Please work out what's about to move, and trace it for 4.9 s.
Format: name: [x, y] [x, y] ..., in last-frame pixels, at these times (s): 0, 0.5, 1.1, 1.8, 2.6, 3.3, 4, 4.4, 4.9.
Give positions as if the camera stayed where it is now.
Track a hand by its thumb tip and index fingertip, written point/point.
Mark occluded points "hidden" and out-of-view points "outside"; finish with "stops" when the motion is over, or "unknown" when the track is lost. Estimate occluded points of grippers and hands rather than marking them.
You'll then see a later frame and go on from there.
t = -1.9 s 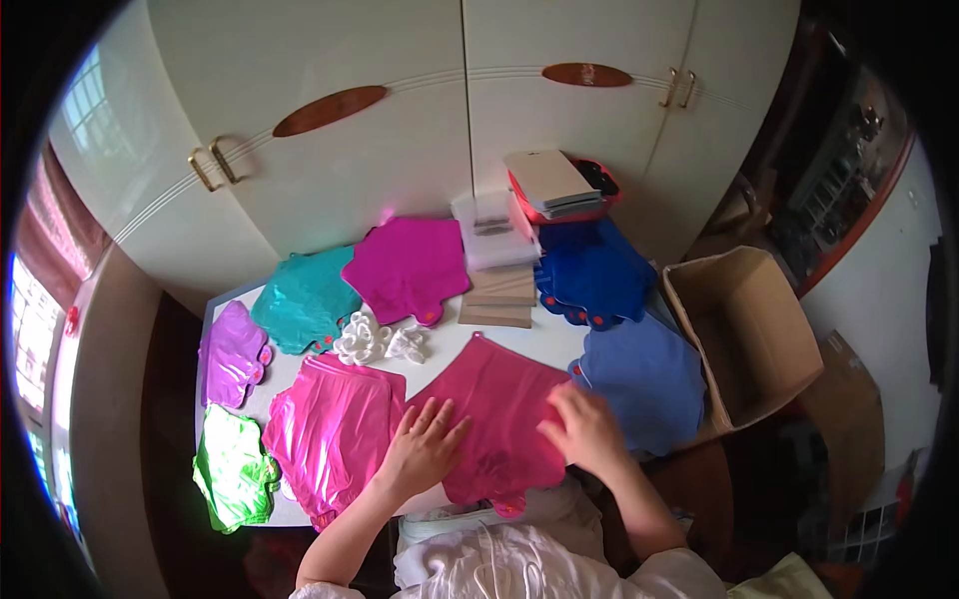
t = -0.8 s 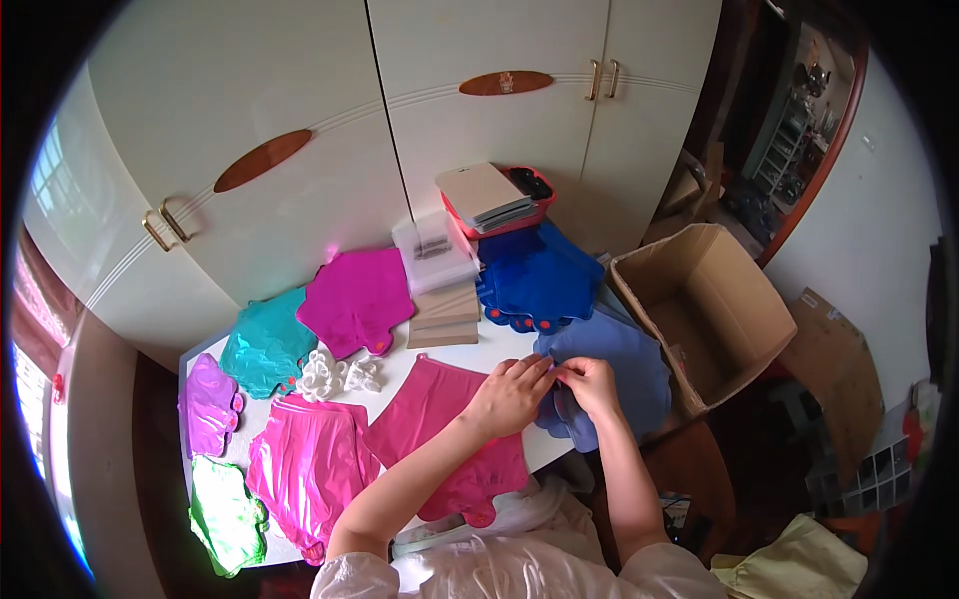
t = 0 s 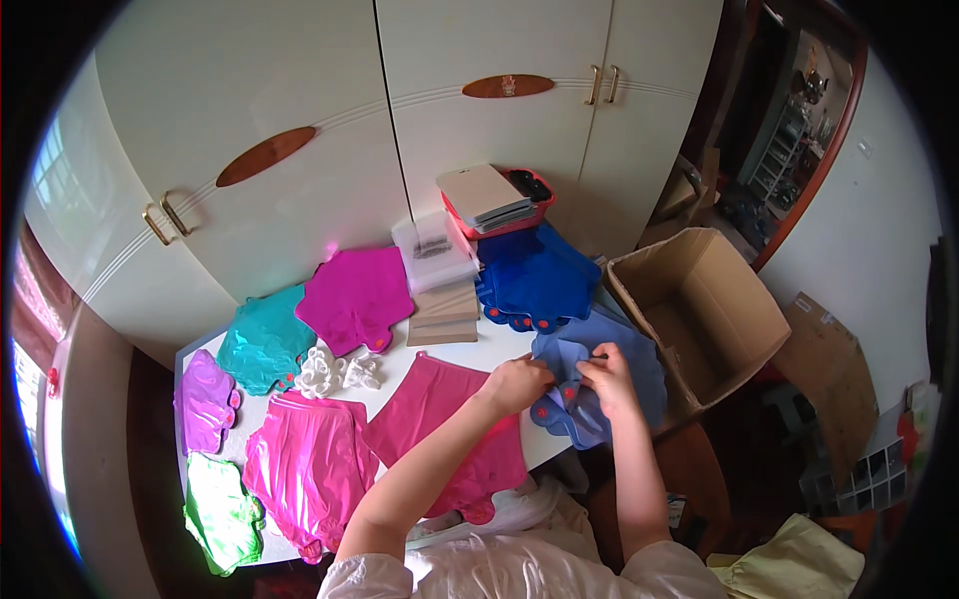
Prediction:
light blue foil balloon: [607, 359] [701, 357] [702, 228] [553, 265] [547, 266] [647, 262] [330, 286] [337, 296] [342, 287]
dark blue foil balloon: [536, 277] [536, 277] [536, 277] [536, 277] [504, 298] [658, 231] [285, 311] [290, 321] [301, 320]
left hand: [549, 385]/[549, 382] [553, 401]/[549, 386] [551, 402]/[545, 389] [478, 312]/[477, 312] [473, 304]/[477, 299] [507, 320]/[511, 306] [312, 354]/[314, 347] [320, 356]/[322, 347] [331, 347]/[337, 337]
right hand: [578, 364]/[593, 351] [755, 342]/[755, 334] [745, 169]/[732, 155] [521, 308]/[522, 304] [511, 293]/[514, 294] [690, 215]/[695, 218] [349, 349]/[351, 347] [351, 343]/[350, 343] [349, 339]/[355, 330]

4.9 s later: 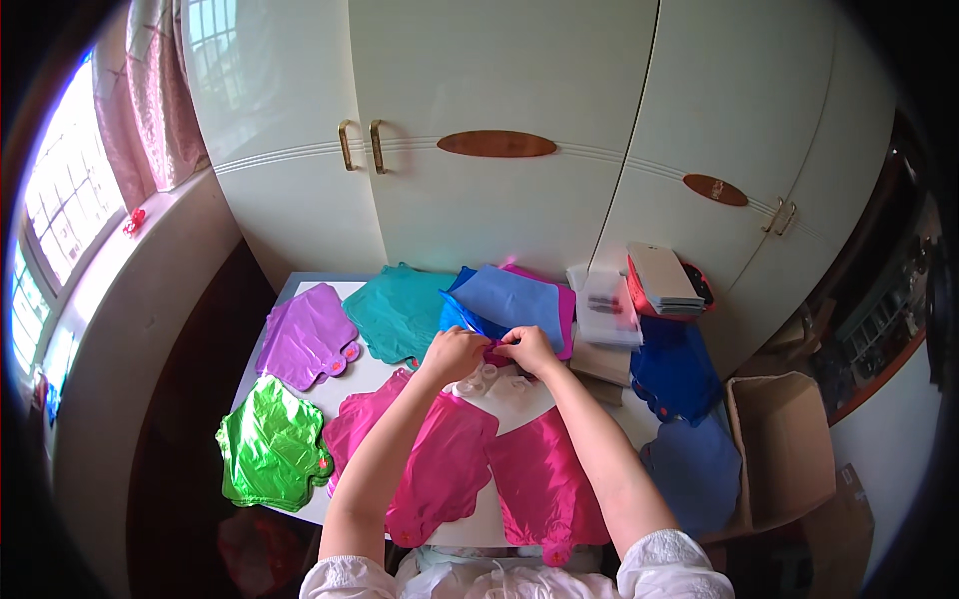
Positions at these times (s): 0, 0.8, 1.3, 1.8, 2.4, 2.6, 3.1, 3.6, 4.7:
light blue foil balloon: [512, 301] [623, 207] [481, 248] [414, 300] [407, 298] [409, 299] hidden hidden [317, 329]
dark blue foil balloon: [462, 311] [585, 204] [442, 258] [316, 317] [314, 317] [319, 313] hidden hidden [250, 368]
magenta foil balloon: [560, 314] [600, 248] [454, 200] hidden hidden hidden hidden hidden hidden
teal foil balloon: [394, 311] [394, 311] [394, 311] [396, 329] [399, 349] [404, 346] [444, 254] [409, 194] hidden
left hand: [478, 350]/[486, 343] [497, 356]/[496, 348] [400, 348]/[398, 340] [379, 364]/[379, 354] [385, 361]/[384, 348] [387, 355]/[386, 351] [408, 352]/[400, 335] [372, 349]/[362, 328] [294, 395]/[288, 374]
right hand: [495, 350]/[503, 345] [651, 215]/[648, 221] [436, 284]/[435, 286] [402, 355]/[404, 350] [403, 343]/[407, 338] [402, 344]/[409, 337] [472, 255]/[478, 263] [432, 228]/[424, 229] [314, 379]/[319, 374]

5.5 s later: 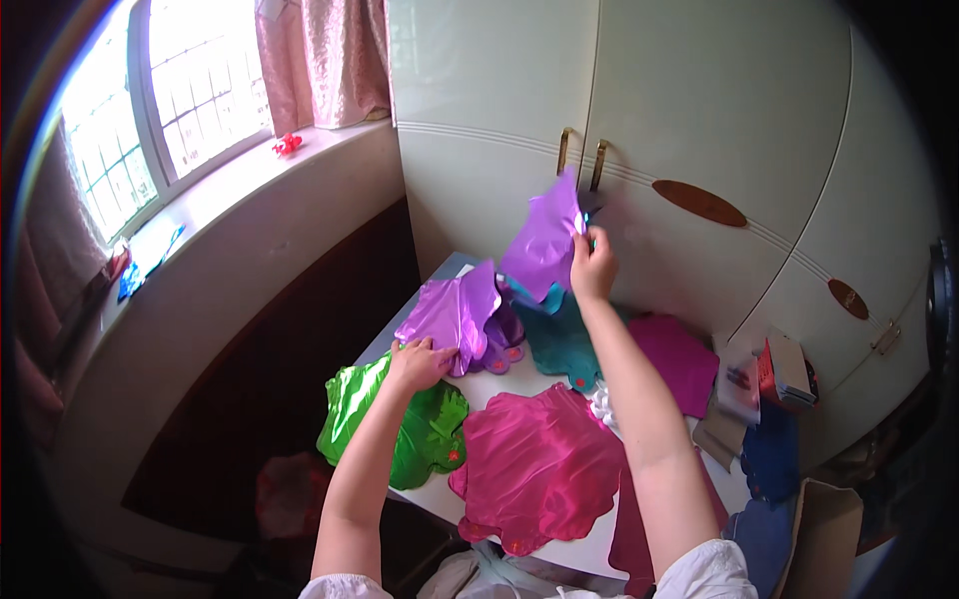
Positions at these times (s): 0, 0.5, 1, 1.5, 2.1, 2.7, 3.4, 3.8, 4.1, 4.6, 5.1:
light blue foil balloon: [445, 333] [415, 349] [414, 401] [413, 399] [420, 394] [536, 449] [726, 508] [653, 545] [620, 529] [652, 507] [640, 531]
dark blue foil balloon: [404, 341] [389, 345] [350, 415] [355, 417] [367, 424] [459, 455] [644, 489] [586, 532] [549, 512] [580, 490] [586, 497]
purple foil balloon: [545, 240] hidden hidden hidden hidden [442, 251] hidden hidden hidden hidden hidden
green foil balloon: [393, 419] [393, 419] [393, 419] [391, 472] [401, 472] [440, 315] [624, 484] [719, 563] [690, 548] [699, 554] [707, 561]
left hand: [451, 364]/[456, 350] [392, 391]/[390, 370] [377, 435]/[374, 401] [363, 460]/[360, 457] [386, 470]/[378, 471] [372, 458]/[347, 443] [613, 567]/[634, 514] [567, 557]/[574, 529] [565, 551]/[565, 523] [605, 537]/[605, 509] [588, 543]/[595, 521]
right hand: [575, 230]/[583, 234] [417, 417]/[416, 416] [428, 470]/[433, 468] [417, 460]/[414, 453] [416, 459]/[416, 447] [502, 294]/[503, 295] [653, 592]/[660, 586] outside unknown

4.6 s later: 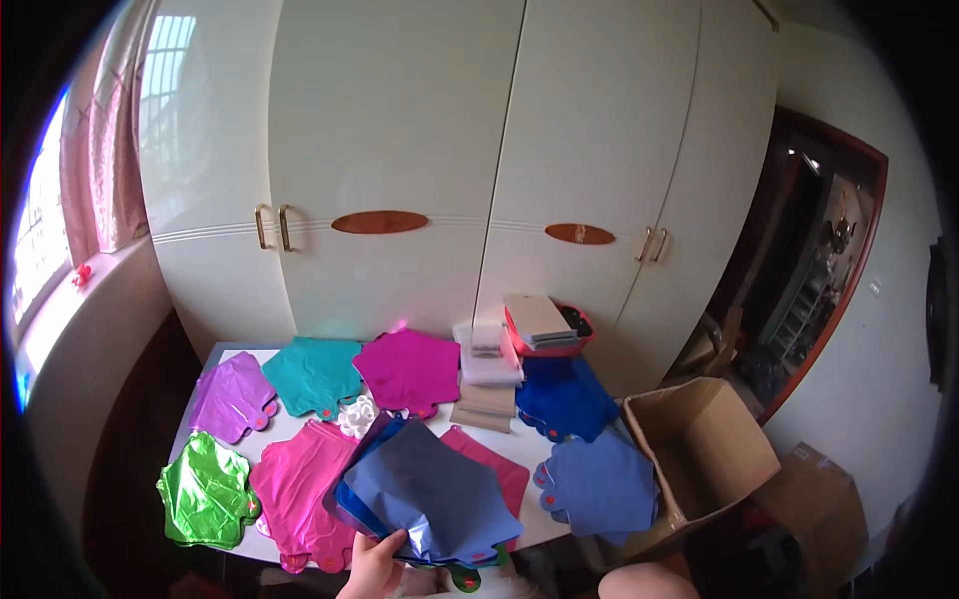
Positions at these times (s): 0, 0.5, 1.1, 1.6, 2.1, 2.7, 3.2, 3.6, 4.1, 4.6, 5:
light blue foil balloon: [432, 491] [453, 517] [432, 503] [453, 520] [441, 503] [419, 502] [463, 499] [465, 496] [462, 496] [455, 505] [448, 507]
dark blue foil balloon: [354, 499] [379, 506] [351, 506] [381, 505] [367, 487] [336, 488] [390, 480] [395, 475] hidden hidden hidden
green foil balloon: [516, 516] [532, 519] [529, 512] [525, 506] [514, 513] [488, 466] [512, 462] hidden hidden hidden hidden
left hand: [402, 532]/[390, 508] [406, 545]/[403, 524] [394, 541]/[387, 513] [408, 540]/[411, 527] [385, 508]/[386, 495] [351, 504]/[361, 494] [407, 493]/[419, 488] [400, 493]/[400, 483] [406, 497]/[393, 471] [453, 578]/[467, 575] [469, 565]/[485, 567]
right hand: outside outside [547, 547]/[539, 532] [526, 514]/[511, 510] [529, 477]/[518, 469] [524, 471]/[521, 457] [521, 470]/[523, 456] [514, 490]/[525, 466] [497, 492]/[508, 464] [469, 478]/[483, 449] [465, 476]/[471, 452]

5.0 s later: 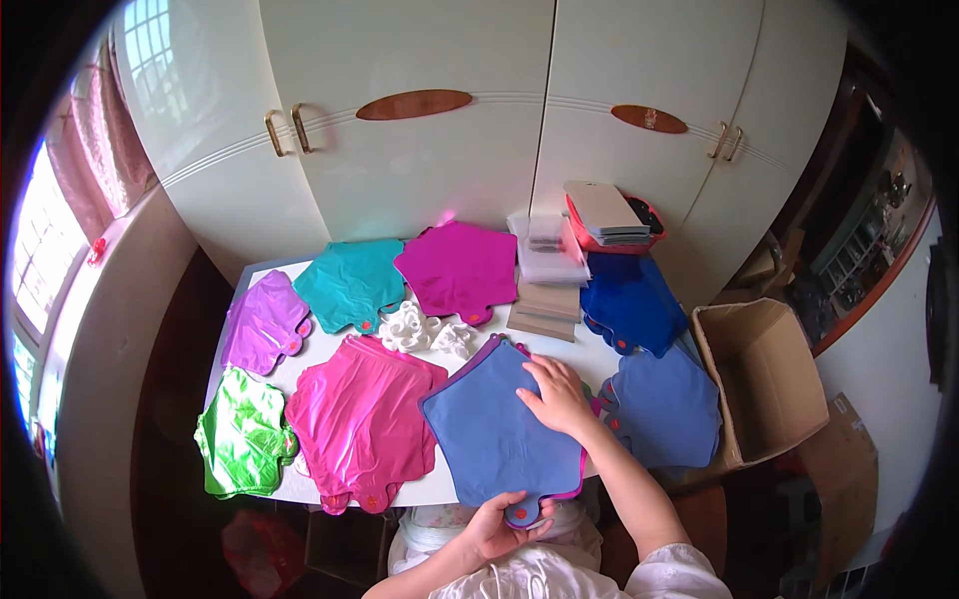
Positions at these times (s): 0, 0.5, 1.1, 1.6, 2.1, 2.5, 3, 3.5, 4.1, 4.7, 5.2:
light blue foil balloon: [502, 427] [503, 453] [505, 450] [513, 448] [509, 446] [505, 444] [504, 433] [511, 415] stops
left hand: [523, 493]/[539, 496] [520, 522]/[531, 538] [510, 518]/[527, 529] [514, 513]/[533, 526] [492, 493]/[538, 516] [497, 495]/[528, 514] [517, 501]/[526, 511] [525, 480]/[536, 491] [473, 461]/[477, 449] [458, 419]/[437, 419] [465, 422]/[449, 427]
right hand: [522, 389]/[529, 362] [508, 370]/[507, 348] [492, 358]/[506, 364] [504, 357]/[513, 360] [494, 356]/[505, 359] [496, 361]/[505, 360] [505, 363]/[510, 351] [507, 426]/[503, 397] [506, 423]/[501, 392] [499, 426]/[492, 394] [491, 431]/[483, 391]

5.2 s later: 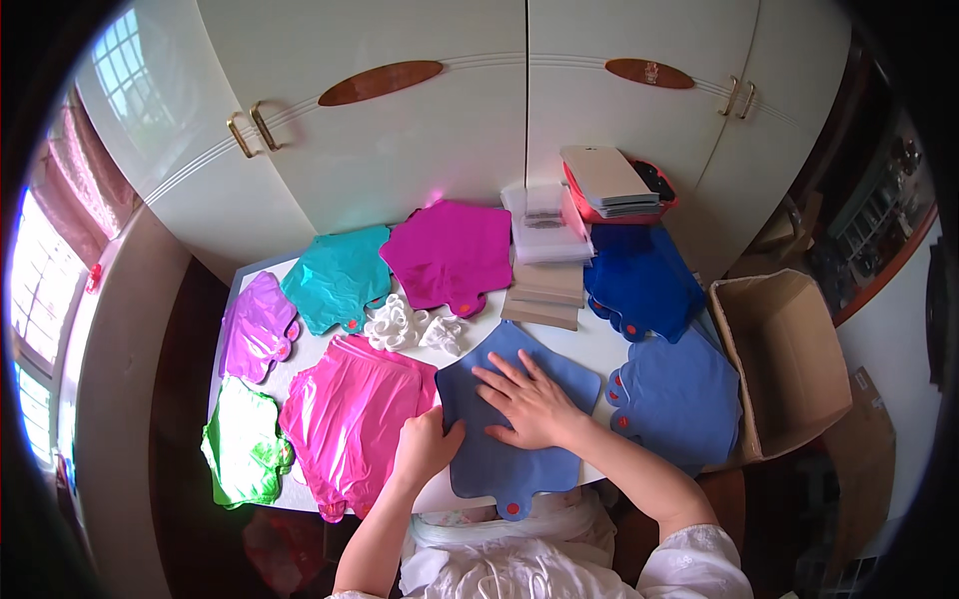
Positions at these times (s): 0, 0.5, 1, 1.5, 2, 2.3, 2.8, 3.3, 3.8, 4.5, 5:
light blue foil balloon: [515, 412] [526, 415] [531, 411] stops
pink foil balloon: hidden [481, 392] [486, 393] [489, 410] [494, 422] [496, 421] [499, 420] [501, 421] [500, 418] [502, 422] [504, 425]
left hand: [461, 423]/[445, 428] [493, 427]/[482, 426] [500, 425]/[494, 419] [503, 428]/[494, 422] [482, 429]/[486, 383] [486, 437]/[484, 370] [488, 437]/[485, 369] [482, 408]/[478, 356] [489, 453]/[486, 385] [496, 442]/[481, 365] [505, 466]/[514, 386]
right hand: [489, 431]/[480, 388] [495, 425]/[481, 379] [498, 410]/[484, 368] [505, 394]/[504, 381] [509, 390]/[516, 383] [511, 390]/[517, 383] [501, 400]/[505, 377] [503, 438]/[504, 388] [505, 454]/[506, 388] [519, 486]/[508, 390] [526, 422]/[536, 362]

